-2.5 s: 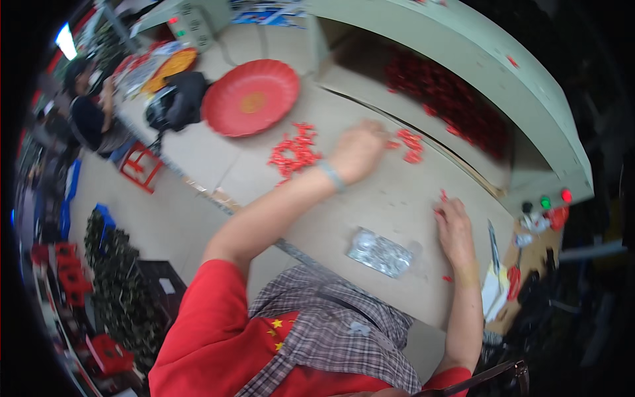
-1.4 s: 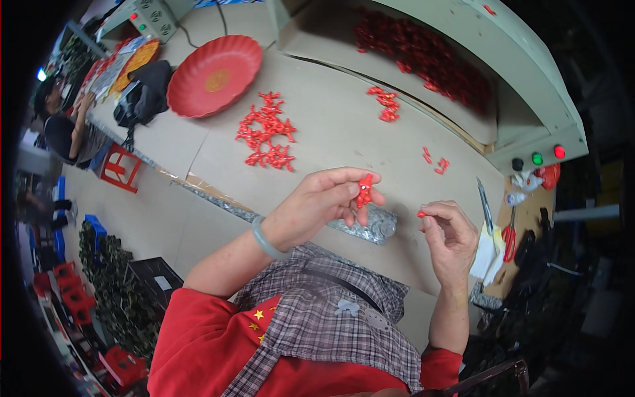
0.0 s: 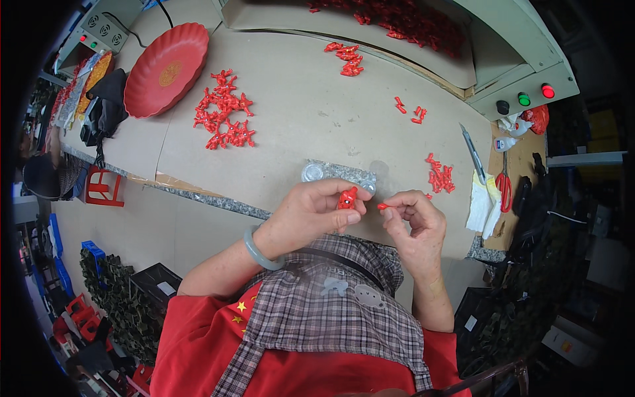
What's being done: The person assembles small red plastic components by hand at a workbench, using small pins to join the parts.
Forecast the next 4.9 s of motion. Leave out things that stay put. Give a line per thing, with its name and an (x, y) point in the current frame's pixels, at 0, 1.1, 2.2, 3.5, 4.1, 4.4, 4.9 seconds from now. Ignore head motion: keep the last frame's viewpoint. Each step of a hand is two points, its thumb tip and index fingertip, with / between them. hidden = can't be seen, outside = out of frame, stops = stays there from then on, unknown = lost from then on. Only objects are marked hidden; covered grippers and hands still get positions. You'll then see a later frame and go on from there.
red plastic figure body: (347, 199) (335, 207) (327, 200) (354, 210) stops
small red plastic limb: (382, 206) (376, 194) (374, 196) (365, 210) stops
left hand: (354, 212)/(366, 200) (332, 215)/(346, 191) (321, 209)/(339, 185) (351, 216)/(364, 195) stops
right hand: (384, 209)/(387, 203) (383, 196)/(382, 190) (385, 201)/(381, 192) (368, 217)/(370, 209) (364, 215)/(369, 207) stops

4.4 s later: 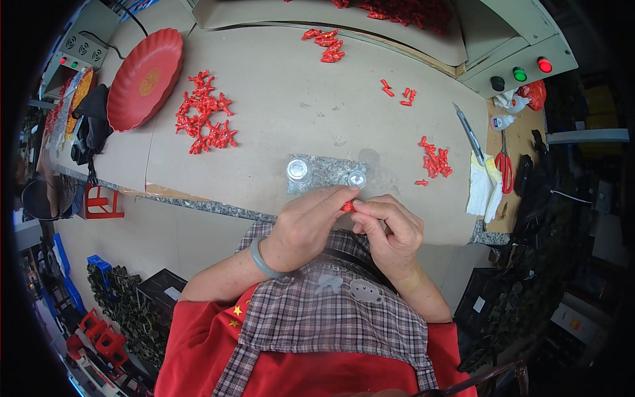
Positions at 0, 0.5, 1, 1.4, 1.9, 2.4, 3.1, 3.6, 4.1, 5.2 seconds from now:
red plastic figure body: (346, 206) (344, 203) (345, 202) (346, 206) (346, 207) (347, 209) (353, 205) (353, 213) (353, 215) (349, 230)
small red plastic limb: (352, 207) (351, 206) (354, 209) (353, 213) (354, 215) (355, 216) (364, 206) (366, 213) (365, 214) hidden
small red plastic limb: (422, 183) (422, 183) (422, 183) (422, 183) (422, 183) (422, 183) (422, 183) (422, 183) (419, 185) (364, 186)
left hand: (340, 207)/(353, 187) (342, 207)/(352, 187) (341, 206)/(352, 188) (341, 208)/(354, 190) (340, 209)/(355, 191) (342, 210)/(356, 194) (348, 215)/(358, 188) (348, 219)/(356, 201) (346, 221)/(354, 205) (347, 244)/(362, 226)
right hand: (354, 211)/(356, 204) (352, 211)/(356, 201) (356, 212)/(359, 201) (352, 215)/(356, 204) (353, 215)/(356, 207) (353, 218)/(357, 209) (365, 208)/(364, 201) (383, 210)/(379, 201) (424, 188)/(425, 182) (375, 187)/(369, 177)

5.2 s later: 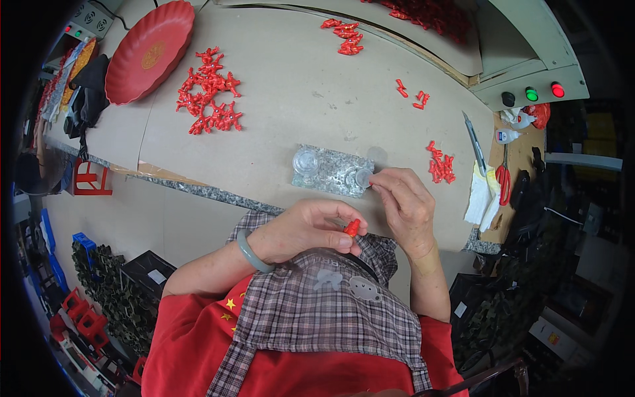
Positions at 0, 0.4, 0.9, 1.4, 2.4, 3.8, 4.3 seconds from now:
red plastic figure body: (352, 228) (354, 228) (353, 227) (353, 212) (360, 210) (362, 215) (362, 215)
small red plastic limb: (371, 185) (370, 184) (372, 184) (392, 186) (373, 217) (374, 223) (374, 223)
left hand: (350, 242)/(366, 225) (350, 239)/(362, 228) (351, 240)/(360, 228) (350, 225)/(361, 208) (351, 217)/(367, 195) (352, 224)/(368, 201) (354, 225)/(369, 201)
right hand: (381, 187)/(377, 176) (381, 188)/(376, 177) (381, 188)/(377, 180) (392, 189)/(395, 178) (370, 222)/(377, 214) stops

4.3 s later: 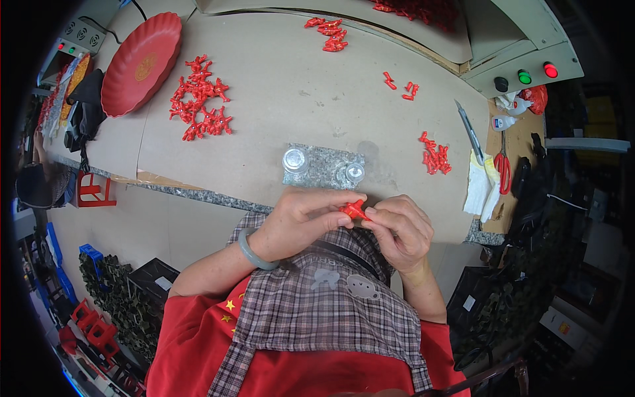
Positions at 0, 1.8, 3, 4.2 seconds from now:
white and yellow cloth: (482, 185) (482, 185) (488, 187) (375, 192)
left hand: (347, 221)/(360, 196) (351, 221)/(363, 197) (358, 218)/(370, 190) (365, 219)/(370, 201)
right hand: (359, 219)/(371, 211) (360, 221)/(370, 211) (490, 190)/(492, 190) (379, 211)/(397, 206)

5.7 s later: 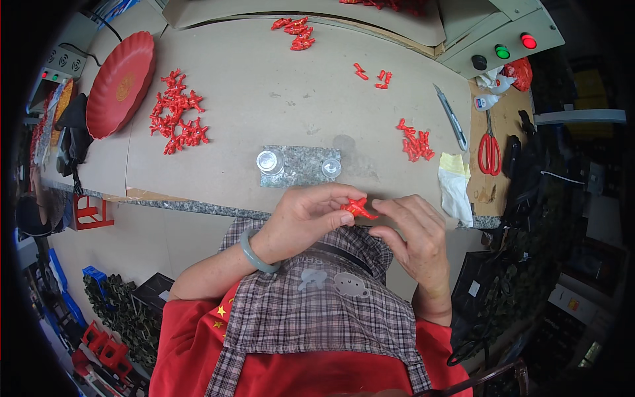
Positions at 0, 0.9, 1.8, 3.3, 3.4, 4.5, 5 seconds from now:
small red plastic limb: (369, 215) (361, 221) (358, 219) (358, 221) (358, 221) (358, 217) (356, 212)
right hand: (372, 229)/(382, 203) (355, 225)/(364, 213) (352, 224)/(360, 209) (350, 225)/(360, 212) (350, 225)/(360, 212) (350, 221)/(359, 207) (349, 215)/(360, 205)

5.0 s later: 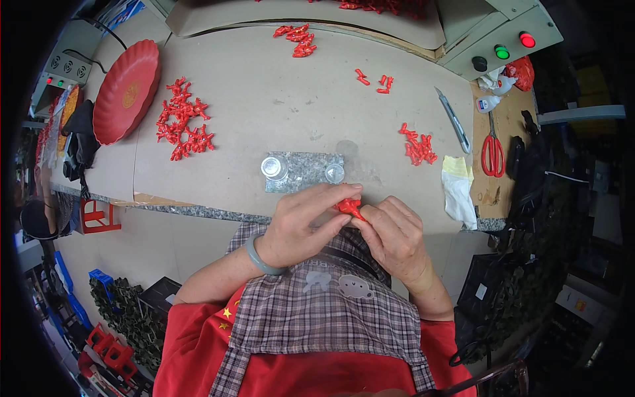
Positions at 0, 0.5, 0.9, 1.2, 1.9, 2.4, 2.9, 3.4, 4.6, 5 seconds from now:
red plastic figure body: (348, 206) (342, 192) (329, 185) (246, 125) hidden hidden hidden hidden hidden hidden
small red plastic limb: (359, 216) (355, 202) (340, 198) (256, 132) hidden hidden hidden hidden hidden hidden
red plastic figure body: (304, 52) (304, 52) (304, 52) (304, 52) (304, 52) (313, 52) (287, 53) (286, 177) (334, 230) (334, 229)
small red plastic limb: (363, 80) (363, 80) (363, 80) (363, 80) (363, 80) (363, 80) (355, 95) (349, 121) (341, 178) (342, 176)
left hand: (345, 215)/(355, 187) (335, 200)/(351, 180) (317, 187)/(342, 178) (240, 135)/(247, 117) (280, 58)/(282, 45) (307, 55)/(306, 45) (276, 63)/(279, 51) (269, 177)/(295, 165) (326, 237)/(341, 227) (327, 236)/(342, 225)
right hand: (353, 220)/(363, 210) (364, 220)/(381, 211) (380, 200)/(389, 198) (413, 184)/(416, 186) (391, 108)/(390, 103) (374, 80)/(374, 74) (370, 92)/(360, 88) (356, 123)/(354, 119) (354, 178)/(351, 171) (358, 179)/(352, 169)

